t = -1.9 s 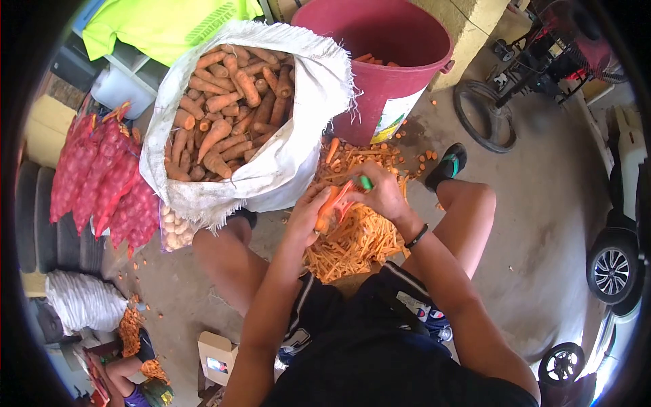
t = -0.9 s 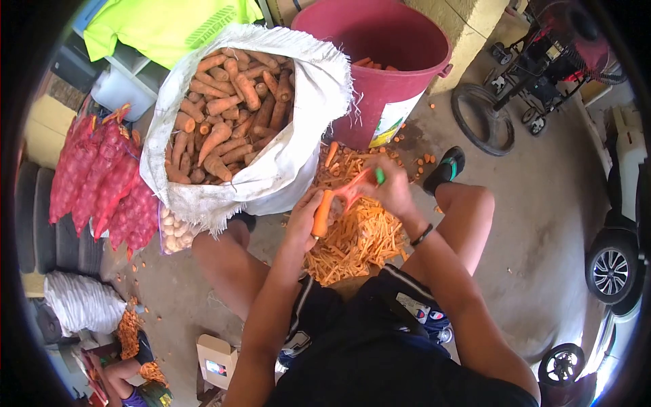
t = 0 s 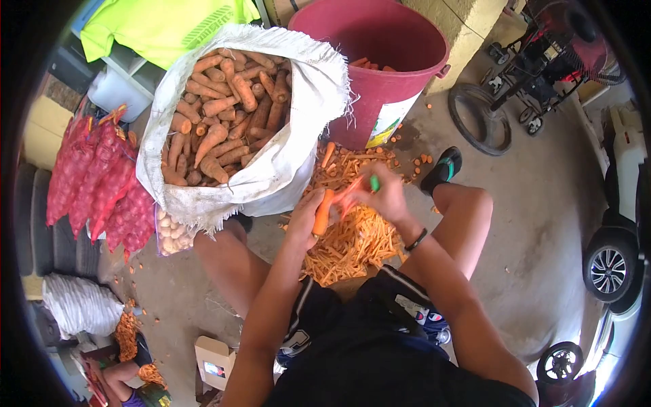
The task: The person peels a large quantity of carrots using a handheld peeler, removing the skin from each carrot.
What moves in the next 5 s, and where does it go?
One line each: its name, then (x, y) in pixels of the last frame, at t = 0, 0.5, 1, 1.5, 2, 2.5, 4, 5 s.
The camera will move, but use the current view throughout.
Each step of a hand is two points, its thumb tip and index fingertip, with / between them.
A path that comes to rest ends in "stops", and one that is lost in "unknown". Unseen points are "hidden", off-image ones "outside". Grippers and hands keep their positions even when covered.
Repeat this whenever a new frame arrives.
orange Y-shaped peeler: (348, 195) (339, 221) (350, 189) (356, 197) (335, 223) (347, 229) (346, 242) (338, 230)
green-handled knife: (374, 183) (358, 202) (375, 177) (373, 183) (346, 206) (351, 209) (346, 220) (346, 207)
long carrot: hidden hidden hidden hidden hidden hidden (276, 150) (329, 210)
left hand: (321, 191)/(330, 191) (324, 191)/(334, 194) (324, 198)/(333, 202) (316, 206)/(320, 182) (335, 202)/(333, 198) (339, 210)/(338, 207) (256, 123)/(276, 128) (333, 209)/(332, 208)
right hand: (348, 197)/(362, 176) (338, 213)/(350, 191) (353, 184)/(369, 166) (365, 185)/(368, 177) (341, 206)/(342, 197) (351, 216)/(358, 212) (340, 225)/(346, 218) (343, 214)/(348, 208)

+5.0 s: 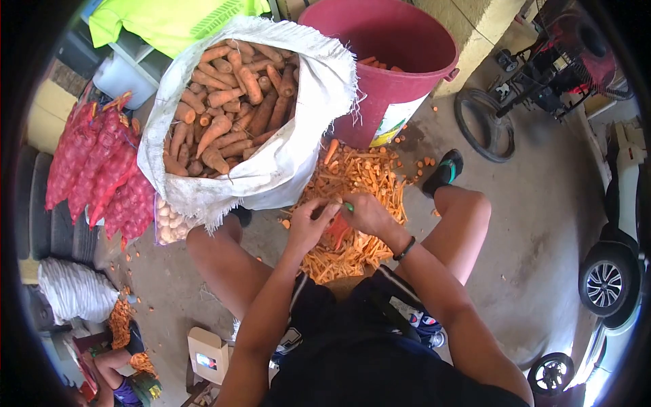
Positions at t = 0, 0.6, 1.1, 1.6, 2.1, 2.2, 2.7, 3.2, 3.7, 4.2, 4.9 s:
orange Y-shaped peeler: (338, 228) (332, 222) (333, 229) (336, 219) (352, 196) (361, 199) (341, 220) (359, 217) (340, 220) (355, 188) (333, 229)
green-handled knife: (347, 206) (355, 202) (354, 209) (356, 202) (377, 180) (376, 186) (343, 201) (361, 201) (366, 200) (387, 176) (357, 209)
long carrot: (330, 208) (322, 221) (321, 219) (321, 223) (318, 216) (312, 194) (329, 202) (335, 205) (311, 213) (319, 218) (322, 217)
left hand: (334, 207)/(333, 205) (320, 204)/(329, 195) (316, 199)/(324, 191) (319, 201)/(326, 192) (317, 198)/(317, 185) (308, 197)/(299, 179) (331, 217)/(322, 206) (332, 221)/(323, 208) (305, 193)/(307, 181) (315, 199)/(322, 189) (317, 197)/(323, 188)
right hand: (344, 213)/(348, 206) (339, 218)/(343, 195) (337, 224)/(341, 202) (339, 215)/(346, 196) (361, 190)/(372, 172) (371, 191)/(375, 181) (345, 206)/(347, 193) (364, 209)/(369, 207) (345, 218)/(353, 196) (361, 187)/(373, 169) (337, 227)/(343, 203)

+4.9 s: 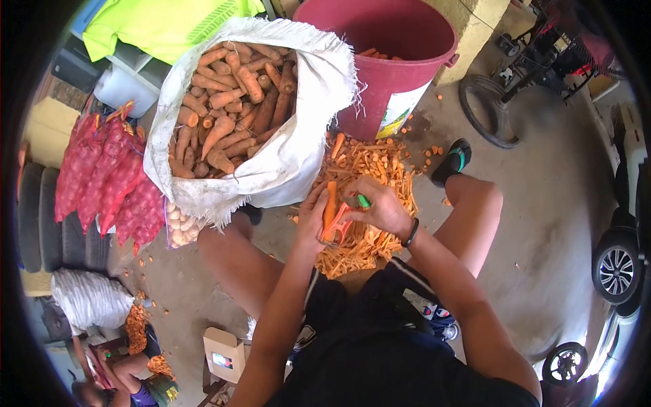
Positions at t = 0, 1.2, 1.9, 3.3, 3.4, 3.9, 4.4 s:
orange Y-shaped peeler: (340, 222) (367, 166) (342, 218) (371, 164) (366, 183) (359, 218) (358, 212)
green-handled knife: (363, 200) (398, 153) (362, 201) (393, 153) (382, 172) (365, 201) (367, 192)
left hand: (324, 191)/(329, 181) (331, 197)/(340, 193) (324, 194)/(335, 192) (329, 195)/(339, 198) (330, 197)/(338, 199) (346, 208)/(342, 204) (333, 213)/(338, 198)
right hand: (344, 220)/(349, 195) (372, 168)/(384, 147) (346, 215)/(352, 191) (377, 166)/(387, 151) (375, 177)/(380, 166) (363, 205)/(365, 197) (363, 197)/(369, 192)

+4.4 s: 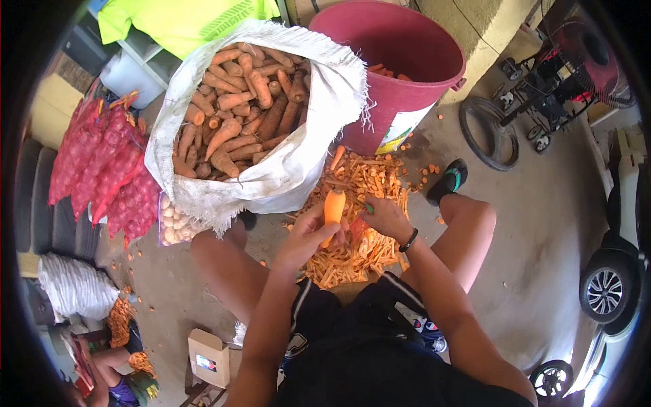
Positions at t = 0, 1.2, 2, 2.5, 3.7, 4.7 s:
orange Y-shaped peeler: (357, 226) (365, 239) (359, 245) (354, 219) (347, 220) (359, 196)
green-handled knife: (367, 207) (367, 219) (359, 223) (368, 205) (370, 203) (389, 186)
long carrot: (332, 215) (338, 227) hidden hidden hidden hidden
tapered carrot: (297, 88) (297, 88) (299, 82) (320, 195) (320, 216) (327, 225)
left hand: (337, 226)/(342, 212) (352, 223)/(343, 221) (302, 89)/(292, 94) (322, 184)/(324, 177) (316, 201)/(319, 191) (326, 208)/(335, 202)
right hand: (363, 212)/(369, 207) (367, 226)/(373, 221) (357, 233)/(363, 225) (360, 212)/(365, 202) (350, 223)/(360, 204) (365, 198)/(376, 177)

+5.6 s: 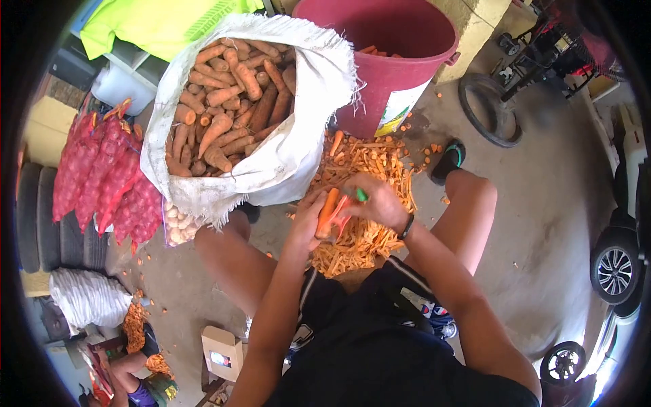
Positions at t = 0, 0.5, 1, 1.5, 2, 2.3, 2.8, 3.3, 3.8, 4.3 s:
orange Y-shaped peeler: (341, 214) (357, 171) (354, 181) (348, 202) (339, 220) (352, 191) (340, 219) (347, 206) (364, 189) (341, 214)
green-handled knife: (361, 195) (387, 161) (384, 167) (372, 184) (358, 203) (380, 176) (362, 203) (366, 191) (379, 176) (357, 201)
tapered carrot: (328, 213) (327, 219) (325, 214) (323, 213) (326, 214) (325, 213) (326, 214) (329, 219) (328, 203) (329, 199)
left hand: (324, 192)/(335, 188) (324, 198)/(333, 196) (320, 195)/(331, 194) (322, 192)/(333, 190) (324, 191)/(336, 191) (322, 192)/(331, 191) (324, 192)/(335, 190) (326, 198)/(337, 197) (305, 205)/(304, 176) (335, 196)/(335, 192)
right hand: (344, 209)/(346, 186) (365, 173)/(374, 155) (360, 182)/(370, 159) (351, 201)/(359, 175) (342, 219)/(345, 195) (357, 192)/(365, 168) (345, 211)/(351, 184) (349, 206)/(353, 182) (373, 180)/(374, 169) (351, 203)/(349, 190)

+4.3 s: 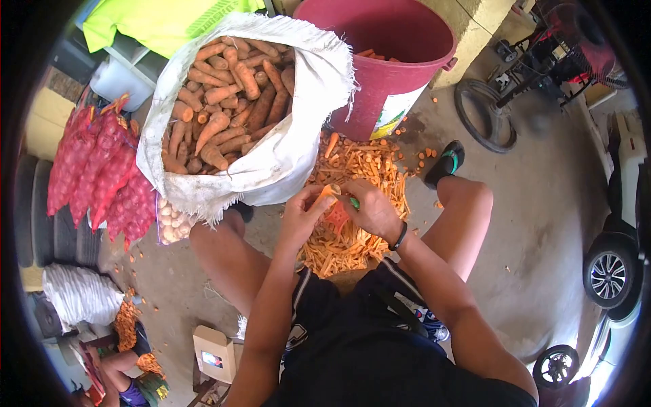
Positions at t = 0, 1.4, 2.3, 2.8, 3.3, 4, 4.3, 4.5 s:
orange Y-shaped peeler: (336, 215) (383, 229) (358, 216) (344, 210) (343, 218) (335, 213) (352, 181) (335, 216)
green-handled knife: (352, 201) (378, 216) (363, 194) (357, 190) (350, 194) (356, 193) (381, 167) (357, 197)
tapered carrot: (323, 199) (364, 2) hidden hidden hidden hidden hidden hidden
small tapered carrot: hidden hidden (300, 161) (319, 195) (328, 203) (322, 212) stops
left hand: (330, 197)/(330, 192) (309, 55)/(311, 54) (294, 176)/(292, 151) (322, 190)/(324, 184) (335, 200)/(335, 200) (319, 195)/(326, 184) (321, 200)/(330, 191) (322, 195)/(326, 185)
right hand: (346, 203)/(344, 191) (387, 227)/(380, 214) (361, 200)/(359, 194) (351, 194)/(350, 185) (346, 199)/(348, 192) (341, 209)/(345, 184) (358, 180)/(368, 158) (339, 212)/(345, 189)

